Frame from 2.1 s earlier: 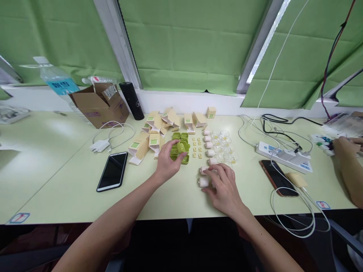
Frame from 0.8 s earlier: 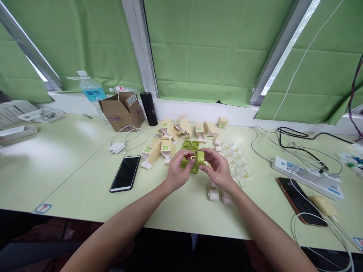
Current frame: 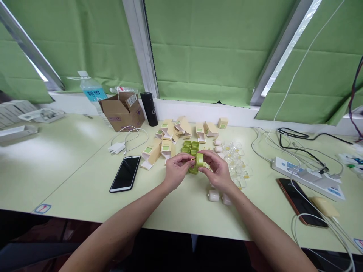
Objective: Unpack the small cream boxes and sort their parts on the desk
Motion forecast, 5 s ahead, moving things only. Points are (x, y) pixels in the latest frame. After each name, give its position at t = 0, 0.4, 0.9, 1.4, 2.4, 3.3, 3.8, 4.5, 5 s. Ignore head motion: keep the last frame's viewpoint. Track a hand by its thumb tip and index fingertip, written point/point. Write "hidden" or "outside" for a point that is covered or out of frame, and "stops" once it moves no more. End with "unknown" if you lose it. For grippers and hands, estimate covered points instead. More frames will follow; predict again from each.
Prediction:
green square lid: (200, 159) (199, 157) (197, 159) (197, 161) (188, 152) (183, 179) stops
small gold clip: (193, 160) (195, 161) (198, 162) (201, 163) (205, 171) stops
left hand: (196, 161)/(195, 160) (194, 159)/(196, 151) (195, 163)/(200, 155) (199, 165)/(204, 158) (193, 159)/(186, 149) (184, 184)/(178, 191) (181, 170)/(178, 173) (174, 151)/(177, 148) (179, 155)/(183, 151)
right hand: (198, 167)/(198, 153) (197, 163)/(203, 152) (207, 159)/(200, 156) (203, 162)/(198, 165) (210, 172)/(206, 175) (222, 155)/(218, 157) (222, 154)/(217, 158) (231, 148)/(228, 144) (220, 129)/(223, 126)

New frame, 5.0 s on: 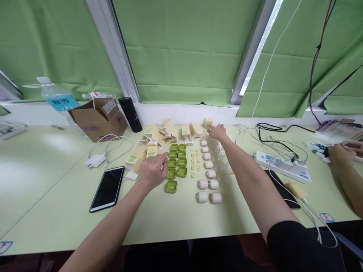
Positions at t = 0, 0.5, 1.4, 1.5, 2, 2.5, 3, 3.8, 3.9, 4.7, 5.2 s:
small cream box: (208, 123) (208, 123) (194, 157) (191, 161) (193, 167) (190, 169) (190, 169) (191, 167) (191, 164) stops
left hand: (166, 160)/(170, 156) (165, 160)/(169, 157) (193, 161)/(188, 143) (188, 162)/(187, 146) (181, 168)/(192, 156) (181, 169)/(192, 156) (182, 168)/(193, 156) (180, 168)/(192, 163) (180, 169)/(192, 164) (177, 166)/(188, 152) (185, 167)/(198, 161)
right hand: (206, 130)/(208, 126) (203, 127)/(205, 123) (198, 160)/(205, 149) (199, 160)/(203, 148) (197, 167)/(199, 150) (197, 168)/(198, 152) (196, 169)/(199, 153) (209, 161)/(205, 153) (211, 162)/(202, 157) (199, 165)/(198, 168) (197, 163)/(197, 167)

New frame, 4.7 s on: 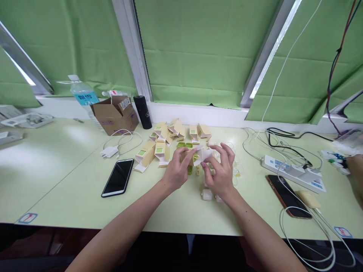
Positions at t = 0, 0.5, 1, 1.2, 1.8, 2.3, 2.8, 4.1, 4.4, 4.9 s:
small cream box: (199, 156) (197, 155) (182, 143) (182, 142) (192, 146) (206, 150) (202, 152) stops
green square lid: hidden hidden (204, 160) (191, 184) (190, 192) stops
clear plastic cup: hidden hidden (197, 162) (189, 191) (190, 200) stops
left hand: (183, 161)/(195, 149) (191, 164)/(204, 158) (176, 152)/(178, 136) (181, 152)/(176, 134) (182, 147)/(185, 143) (193, 159)/(191, 144) (195, 163)/(191, 147) (196, 162)/(190, 149) (197, 167)/(193, 151) (198, 165)/(194, 153)
right hand: (205, 162)/(203, 165) (203, 160)/(203, 165) (205, 158)/(209, 163) (192, 181)/(196, 185) (202, 160)/(201, 156) (208, 154)/(204, 151) (204, 155)/(205, 152) (207, 154)/(206, 151) (211, 150)/(207, 152) (208, 152)/(208, 154)

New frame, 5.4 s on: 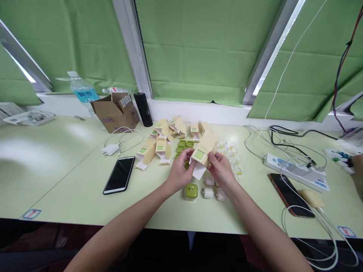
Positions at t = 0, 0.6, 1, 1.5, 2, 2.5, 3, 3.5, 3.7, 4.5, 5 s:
small cream box: (204, 150) (203, 154) (200, 153) (156, 137) (155, 141) stops
green square lid: (192, 190) (192, 190) (192, 190) (192, 190) (192, 190) (192, 190) (191, 190) (195, 171) (200, 163) (217, 151) (265, 135)
clear plastic cup: (191, 198) (191, 198) (191, 198) (191, 198) (191, 198) (191, 198) (191, 199) (191, 175) (194, 166) (195, 175) (237, 178)
pale pink cylinder: hidden hidden hidden hidden hidden hidden hidden hidden hidden (211, 152) (253, 133)
left hand: (197, 160)/(196, 151) (198, 162)/(199, 156) (196, 156)/(192, 158) (151, 138)/(148, 142) (149, 141)/(145, 141) (146, 136)/(144, 132) (193, 206)/(192, 185) (197, 180)/(193, 168) (201, 170)/(195, 161) (196, 181)/(196, 169) (239, 186)/(232, 172)
right hand: (209, 151)/(204, 151) (206, 155)/(206, 151) (204, 157)/(205, 150) (207, 154)/(207, 150) (205, 155)/(205, 151) (205, 155)/(206, 152) (197, 177)/(197, 178) (197, 170)/(199, 172) (201, 160)/(204, 163) (222, 145)/(222, 151) (271, 130)/(268, 137)

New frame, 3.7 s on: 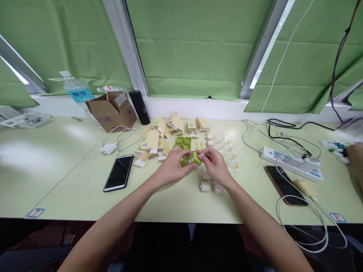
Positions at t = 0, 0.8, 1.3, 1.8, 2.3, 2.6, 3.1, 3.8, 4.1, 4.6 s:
green square lid: (196, 159) (212, 146) (258, 128) (263, 131) (245, 131) (216, 137) (186, 142) (187, 147) (185, 150) (183, 148)
clear plastic cup: (190, 161) (192, 170) (233, 171) (243, 172) (239, 175) stops
pale pink cylinder: hidden (207, 147) (249, 127) (253, 131) (238, 132) (210, 139) (183, 146) (191, 148) (189, 151) (188, 151)
left hand: (197, 165)/(192, 157) (193, 176)/(193, 165) (235, 179)/(229, 166) (244, 177)/(236, 166) (226, 164)/(224, 155) (198, 153)/(196, 136) (190, 150)/(186, 138) (187, 154)/(190, 143) (185, 151)/(190, 145) (183, 150)/(190, 147)
right hand: (197, 155)/(201, 158) (217, 140)/(218, 145) (263, 123)/(262, 130) (271, 125)/(268, 132) (247, 127)/(248, 133) (216, 131)/(220, 137) (194, 141)/(195, 144) (193, 152)/(189, 144) (191, 154)/(186, 147) (190, 154)/(186, 144)

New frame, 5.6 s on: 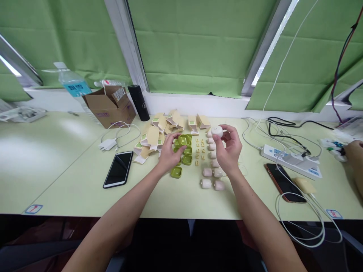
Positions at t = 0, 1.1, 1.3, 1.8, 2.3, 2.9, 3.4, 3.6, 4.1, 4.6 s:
green square lid: (183, 141) (185, 140) (186, 141) (186, 140) (191, 148) stops
pale pink cylinder: (217, 131) (191, 186) stops
small gold clip: hidden hidden hidden hidden hidden (186, 146) hidden hidden hidden (193, 147)
left hand: (184, 145)/(182, 135) (184, 147)/(182, 136) (184, 147)/(182, 136) (186, 148)/(183, 136) (189, 154)/(192, 141) (188, 147)/(188, 143) (189, 148)/(187, 146) (190, 149)/(187, 147) (186, 144)/(189, 141) (190, 153)/(194, 142)
right hand: (214, 135)/(216, 129) (193, 193)/(193, 184) (193, 195)/(192, 183) (194, 161)/(194, 160) (191, 154)/(190, 140) (192, 155)/(191, 140) (192, 156)/(189, 142) (192, 155)/(188, 142) (191, 155)/(190, 141) (196, 151)/(190, 150)

